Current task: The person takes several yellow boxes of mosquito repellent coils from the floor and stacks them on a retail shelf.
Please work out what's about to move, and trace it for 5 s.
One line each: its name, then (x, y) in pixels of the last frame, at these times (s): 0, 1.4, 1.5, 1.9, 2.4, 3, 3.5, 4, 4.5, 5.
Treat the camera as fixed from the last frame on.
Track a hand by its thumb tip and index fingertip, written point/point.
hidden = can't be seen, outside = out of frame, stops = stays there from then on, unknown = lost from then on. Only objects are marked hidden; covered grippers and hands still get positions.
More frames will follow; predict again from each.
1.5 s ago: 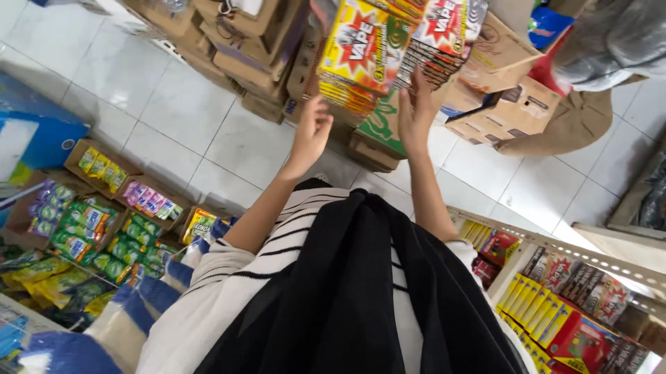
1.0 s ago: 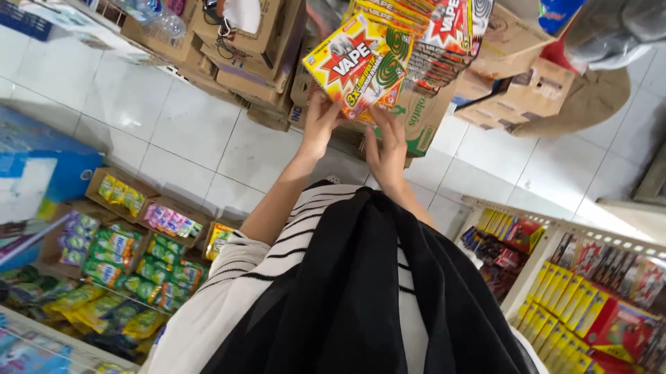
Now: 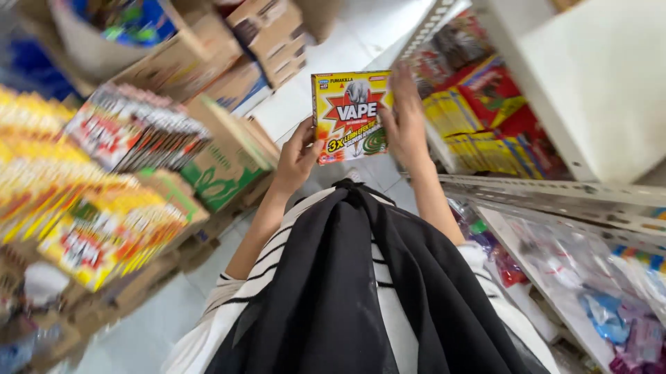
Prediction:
yellow VAPE mosquito coil box: (354, 116) hidden hidden hidden hidden hidden hidden hidden outside hidden
yellow VAPE mosquito coil box: (94, 239) (94, 239) (94, 239) (94, 239) (94, 239) (91, 241) (63, 277) (211, 187) (368, 124) outside
right hand: (378, 115)/(389, 74) outside (577, 0)/outside (369, 102)/(371, 86) (188, 187)/(171, 181) (122, 226)/(101, 198) (124, 280)/(82, 264) (215, 212)/(201, 173) (360, 179)/(395, 151) (544, 4)/outside

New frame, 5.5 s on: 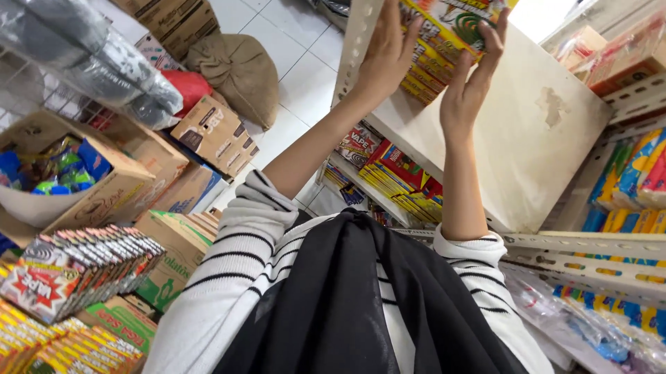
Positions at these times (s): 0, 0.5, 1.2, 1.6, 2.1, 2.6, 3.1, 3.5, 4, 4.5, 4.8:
yellow VAPE mosquito coil box: (461, 12) (487, 17) hidden hidden hidden hidden hidden hidden hidden hidden hidden
yellow VAPE mosquito coil box: outside outside outside outside outside outside (160, 286) (315, 255) (453, 144) (476, 122) (492, 131)
left hand: (420, 24)/outside (396, 166)/(382, 127) outside outside outside outside (170, 331)/(149, 290) (280, 283)/(277, 225) (424, 165)/(422, 125) (451, 123)/(436, 81) (391, 238)/(399, 222)
right hand: (470, 49)/(484, 22) (430, 159)/(438, 143) (116, 336)/(102, 328) outside/(33, 366) outside outside (217, 262)/(231, 223) (318, 285)/(359, 248) (456, 159)/(499, 145) (477, 130)/(520, 121) (435, 230)/(466, 215)

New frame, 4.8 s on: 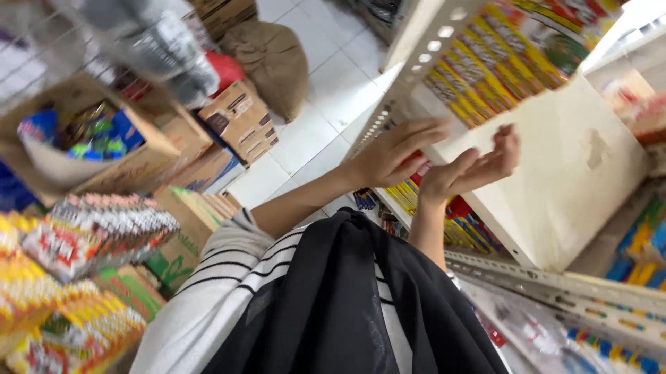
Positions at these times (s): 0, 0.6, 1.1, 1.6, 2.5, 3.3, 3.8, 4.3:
yellow VAPE mosquito coil box: (50, 348) (50, 348) (29, 303) (33, 302) (41, 291) (418, 190) (513, 122) hidden
left hand: (425, 156)/(440, 129) (114, 285)/(104, 276) (111, 316)/(86, 318) (94, 297)/(92, 290) (53, 315)/(23, 297) (351, 192)/(356, 146) unknown
right hand: (476, 143)/(510, 129) (140, 199)/(132, 190) (62, 257)/(55, 232) (86, 289)/(82, 273) (92, 316)/(51, 298) (392, 221)/(445, 219) (523, 114)/(562, 110) (515, 125)/(556, 119)

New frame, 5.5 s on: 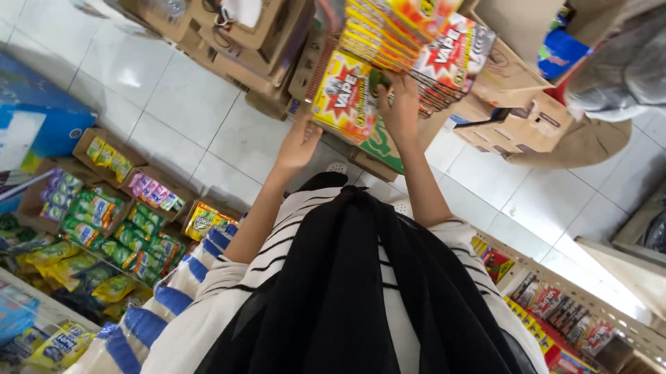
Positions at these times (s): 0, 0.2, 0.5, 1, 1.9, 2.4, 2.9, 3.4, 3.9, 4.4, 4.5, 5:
yellow VAPE mosquito coil box: (349, 96) (338, 102) (331, 116) (457, 147) outside hidden hidden hidden hidden hidden hidden hidden
yellow VAPE mosquito coil box: hidden hidden (354, 120) (354, 120) (354, 120) (354, 120) (354, 120) (354, 120) (354, 120) (304, 111) (295, 113) (363, 165)
left hand: (321, 132)/(315, 117) (325, 137)/(329, 134) (322, 144)/(320, 129) (407, 141)/(410, 113) outside unknown
right hand: (380, 88)/(386, 71) (362, 108)/(370, 92) (355, 142)/(365, 120) (485, 146)/(535, 123) outside unknown

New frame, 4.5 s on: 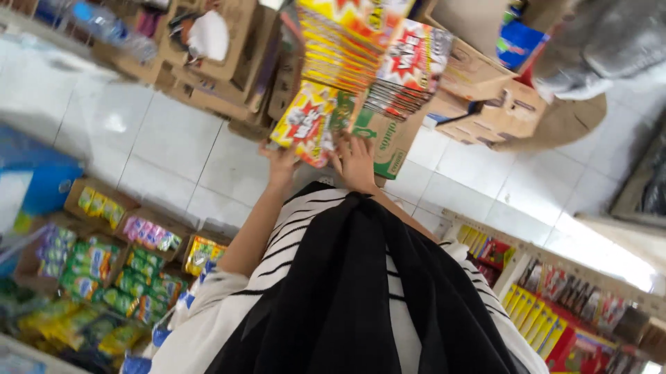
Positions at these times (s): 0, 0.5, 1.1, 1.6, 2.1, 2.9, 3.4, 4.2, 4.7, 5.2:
yellow VAPE mosquito coil box: (312, 123) (401, 166) (593, 262) outside outside outside hidden hidden hidden hidden
yellow VAPE mosquito coil box: hidden (335, 135) (335, 135) (335, 135) (335, 135) (335, 135) (335, 135) (335, 135) (335, 135) (351, 140)
left hand: (295, 144)/(279, 137) (370, 160)/(371, 134) (589, 232)/(591, 218) outside outside outside outside (470, 218)/(470, 196) (350, 179)/(340, 158) (329, 168)/(323, 158)
right hand: (331, 154)/(337, 135) (457, 187)/(474, 168) (621, 323)/outside outside outside outside outside (565, 275)/(568, 267) (429, 191)/(428, 177) (361, 142)/(376, 119)

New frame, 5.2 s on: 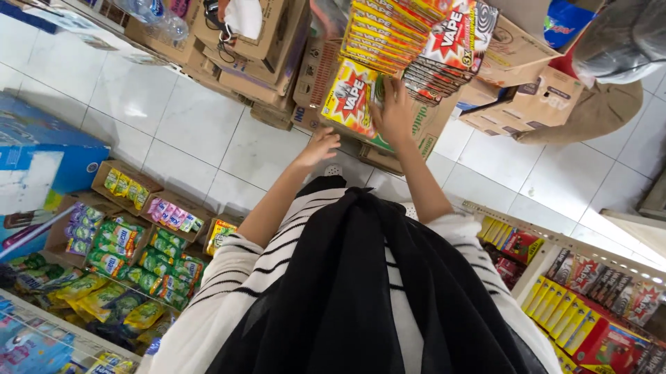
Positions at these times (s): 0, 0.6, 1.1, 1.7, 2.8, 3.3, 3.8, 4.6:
yellow VAPE mosquito coil box: (359, 99) (406, 156) (543, 245) outside outside hidden hidden hidden
left hand: (337, 135)/(333, 126) (372, 179)/(373, 145) (488, 237)/(500, 211) (643, 326)/(665, 308) unknown
right hand: (370, 104)/(387, 79) (373, 178)/(400, 150) (524, 256)/(582, 256) (646, 373)/outside outside unknown

